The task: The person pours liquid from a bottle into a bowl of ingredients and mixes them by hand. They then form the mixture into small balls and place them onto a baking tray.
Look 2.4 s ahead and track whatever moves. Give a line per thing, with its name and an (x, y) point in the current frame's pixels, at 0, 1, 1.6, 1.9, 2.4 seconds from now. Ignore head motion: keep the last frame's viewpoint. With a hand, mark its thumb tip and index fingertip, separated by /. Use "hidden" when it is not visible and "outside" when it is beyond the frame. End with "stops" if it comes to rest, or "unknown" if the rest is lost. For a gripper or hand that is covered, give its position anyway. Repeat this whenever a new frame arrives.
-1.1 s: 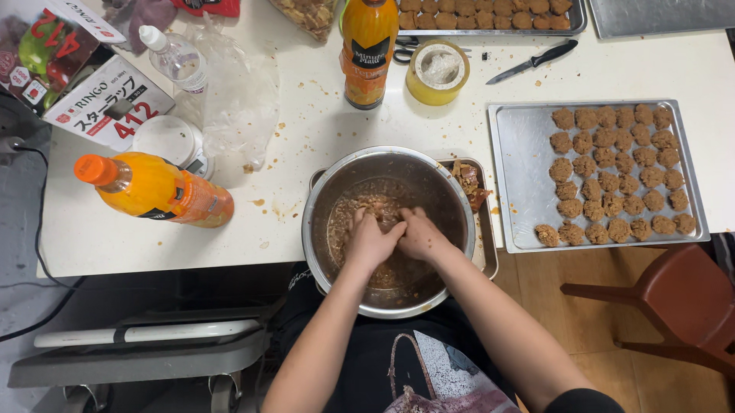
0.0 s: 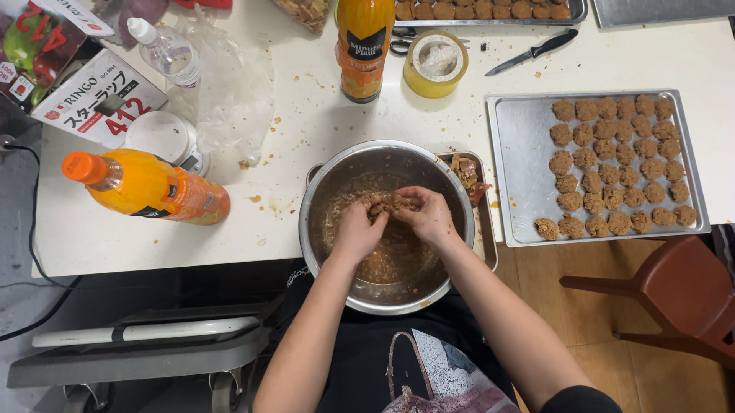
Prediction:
wet brown food mixture: (386, 206) (382, 203) (382, 209) (384, 222) (387, 214)
left hand: (386, 215)/(379, 207) (376, 195)/(385, 205) (382, 214)/(376, 206) (379, 232)/(366, 223) (385, 222)/(369, 220)
right hand: (397, 214)/(397, 196) (395, 206)/(395, 194) (394, 215)/(401, 189) (393, 239)/(390, 222) (397, 217)/(402, 214)

